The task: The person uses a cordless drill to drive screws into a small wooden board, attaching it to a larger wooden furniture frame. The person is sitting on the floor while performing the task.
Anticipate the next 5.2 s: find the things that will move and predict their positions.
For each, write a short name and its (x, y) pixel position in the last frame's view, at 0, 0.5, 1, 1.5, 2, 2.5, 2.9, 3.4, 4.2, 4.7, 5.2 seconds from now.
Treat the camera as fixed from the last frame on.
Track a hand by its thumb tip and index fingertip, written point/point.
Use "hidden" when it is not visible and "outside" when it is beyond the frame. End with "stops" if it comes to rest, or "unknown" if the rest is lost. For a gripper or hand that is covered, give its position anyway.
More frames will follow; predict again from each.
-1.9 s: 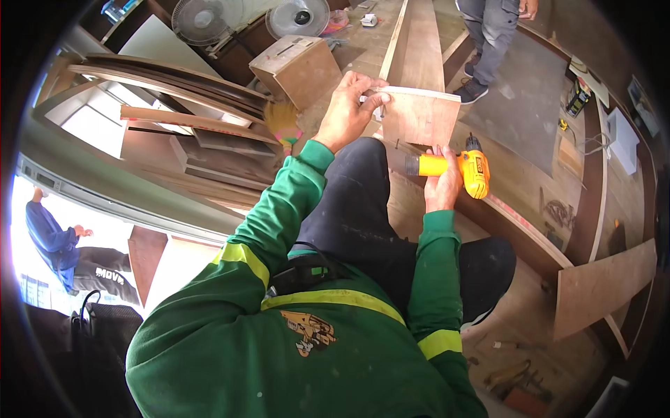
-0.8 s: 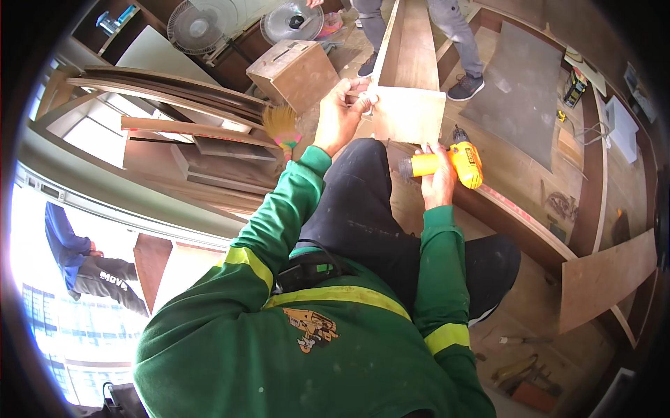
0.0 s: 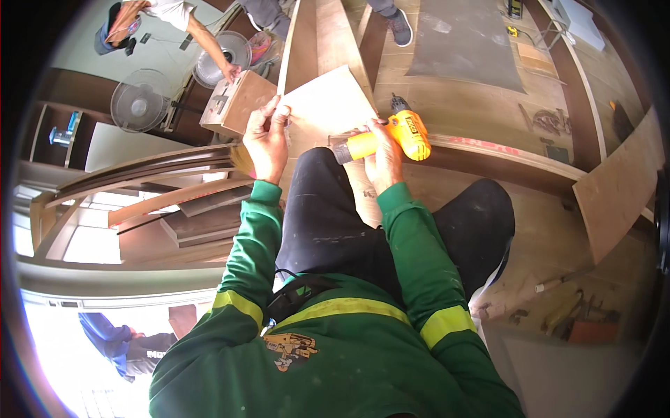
yellow cordless drill: (406, 134) (434, 124) (393, 62) (433, 74) (420, 108) (380, 114) (427, 96) (401, 111) (404, 109) (392, 98) (405, 102)
small square plywood board: (329, 104) (348, 111) (334, 109) (341, 109) (339, 113) (353, 143) (334, 132) (338, 116) (335, 113) (332, 109) (343, 108)
left hand: (284, 109)/(279, 100) (305, 130)/(301, 122) (321, 136)/(317, 138) (324, 133)/(326, 133) (351, 137)/(362, 137) (347, 153)/(325, 127) (315, 142)/(312, 128) (317, 128)/(315, 115) (316, 124)/(296, 118) (311, 123)/(282, 114) (333, 111)/(329, 81)
right hand: (372, 122)/(377, 122) (398, 118)/(403, 113) (360, 86)/(366, 71) (391, 85)/(400, 74) (382, 124)/(383, 116) (381, 130)/(381, 107) (396, 109)/(405, 100) (369, 124)/(381, 107) (372, 117)/(385, 104) (367, 113)/(375, 105) (375, 110)/(386, 96)

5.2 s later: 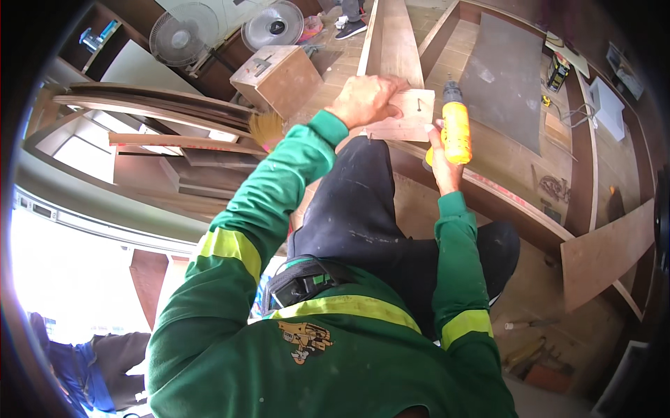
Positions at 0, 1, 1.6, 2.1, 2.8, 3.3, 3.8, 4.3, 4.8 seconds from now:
yellow cordless drill: (455, 132) (451, 123) (456, 118) (467, 120) (482, 123) (490, 127) (495, 130) (493, 129) (486, 131)
small square plywood board: (404, 115) (401, 110) (401, 106) (378, 124) (421, 113) (431, 114) (435, 116) (429, 112) (420, 112)
left hand: (399, 114)/(406, 87) (372, 120)/(364, 105) (373, 116)/(368, 101) (355, 109)/(352, 98) (380, 135)/(390, 132) (391, 138)/(400, 133) (390, 135)/(401, 132) (384, 138)/(395, 135) (376, 138)/(385, 136)
right hand: (429, 128)/(440, 120) (425, 123)/(435, 118) (428, 119)/(439, 112) (425, 111)/(435, 90) (446, 126)/(457, 116) (457, 127)/(467, 125) (462, 131)/(468, 129) (457, 131)/(465, 127) (448, 131)/(457, 127)

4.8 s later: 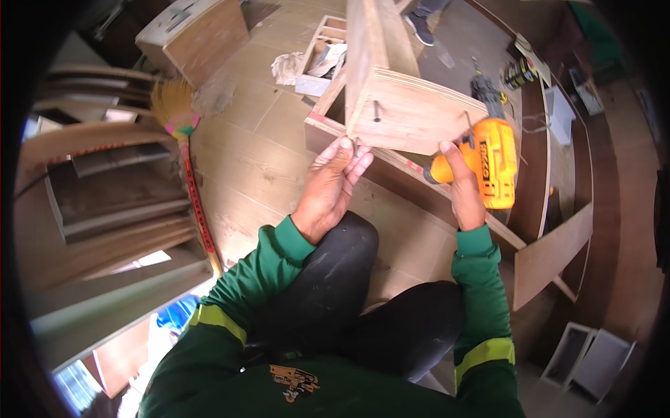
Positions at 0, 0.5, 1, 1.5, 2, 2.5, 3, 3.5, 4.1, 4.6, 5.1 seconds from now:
yellow cordless drill: (492, 159) (466, 152) (455, 145) (443, 140) (446, 150) (448, 154) (454, 154) (475, 277) (484, 258) (485, 255) (512, 257)
small square plywood board: (415, 114) (389, 106) (380, 98) (375, 95) (384, 106) (404, 118) (403, 118) (411, 124) stops
left hand: (346, 141)/(356, 136) (330, 139)/(338, 129) (324, 133)/(333, 127) (322, 130)/(330, 124) (336, 138)/(339, 125) (411, 120)/(436, 81) (423, 119)/(451, 83) (417, 119)/(447, 96) (419, 117)/(446, 93) (418, 121)/(444, 93) (420, 122)/(449, 97)
right hand: (445, 146)/(453, 141) (432, 147)/(436, 136) (429, 147)/(435, 130) (417, 146)/(424, 130) (416, 150)/(422, 140) (421, 148)/(421, 147) (425, 150)/(431, 143) (434, 266)/(446, 249) (447, 258)/(460, 231) (448, 250)/(469, 225) (481, 257)/(495, 226)

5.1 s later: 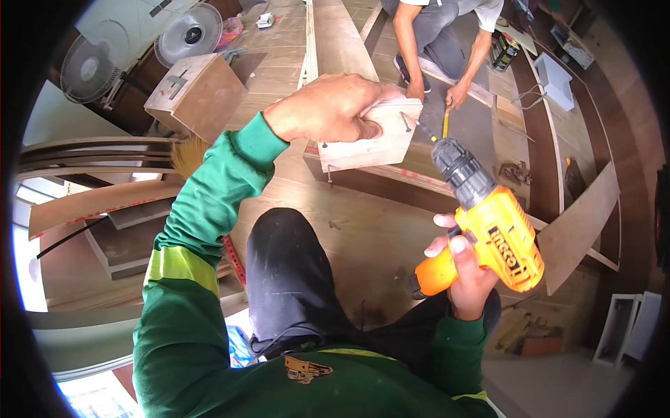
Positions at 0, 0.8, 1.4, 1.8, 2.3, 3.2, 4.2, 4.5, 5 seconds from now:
yellow cordless drill: (495, 233) (477, 244) (474, 242) (462, 244) (444, 251) (469, 244) (462, 257) (555, 306) (502, 244)
small square plywood board: (371, 138) (370, 139) (370, 136) (369, 137) (371, 133) (375, 136) (378, 139) (393, 190) (389, 267)
left hand: (376, 132)/(399, 100) (375, 131)/(397, 97) (376, 129)/(397, 96) (376, 127)/(399, 93) (375, 127)/(396, 93) (384, 121)/(408, 91) (395, 124)/(411, 108) (404, 192)/(418, 176) (398, 255)/(406, 254)
right hand: (458, 240)/(471, 207) (442, 241)/(454, 225) (439, 239)/(454, 223) (424, 236)/(445, 221) (403, 240)/(408, 226) (423, 229)/(434, 208) (414, 249)/(426, 230) (501, 304)/(511, 264) (488, 264)/(488, 251)

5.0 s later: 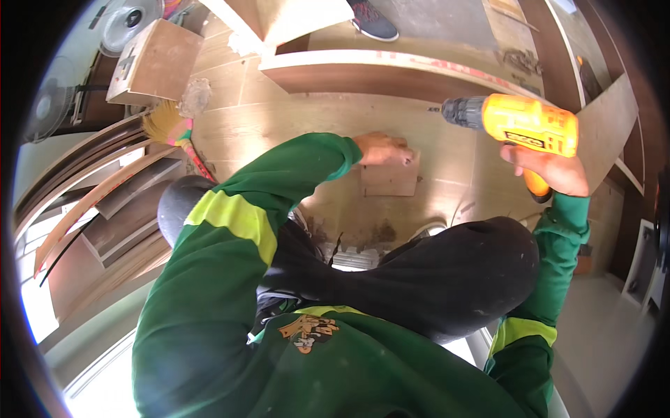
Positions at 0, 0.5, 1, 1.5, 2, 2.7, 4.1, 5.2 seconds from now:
yellow cordless drill: (522, 125) (488, 154) (459, 158) (457, 163) (456, 162) (457, 156) (455, 160) (453, 162)
small square plywood board: (390, 173) (386, 133) (368, 145) (364, 142) (363, 142) (366, 139) stops
left hand: (399, 157)/(407, 155) (394, 107)/(394, 110) (381, 107)/(381, 104) (383, 157)/(385, 151) (399, 158)/(396, 151) (384, 150)/(382, 151) (387, 155)/(382, 157) (387, 156)/(383, 156)
right hand: (509, 152)/(505, 136) (474, 176)/(473, 168) (447, 180)/(447, 173) (445, 182)/(445, 177) (445, 179)/(444, 172) (448, 174)/(447, 167) (442, 178)/(443, 174) (440, 182)/(440, 175)

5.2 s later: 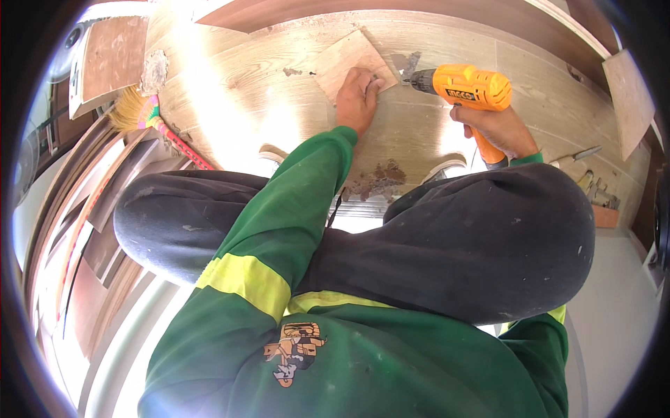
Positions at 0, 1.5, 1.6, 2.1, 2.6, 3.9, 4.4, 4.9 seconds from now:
yellow cordless drill: (469, 88) (410, 66) (413, 65) (420, 59) (430, 58) (428, 69) stops
left hand: (381, 82)/(377, 83) (390, 90)/(390, 85) (392, 91)/(391, 84) (397, 88)/(390, 81) stops
right hand: (454, 114)/(453, 104) (422, 84)/(416, 75) (424, 86)/(420, 78) (426, 84)/(426, 77) (433, 85)/(429, 70) (432, 96)/(430, 90) stops

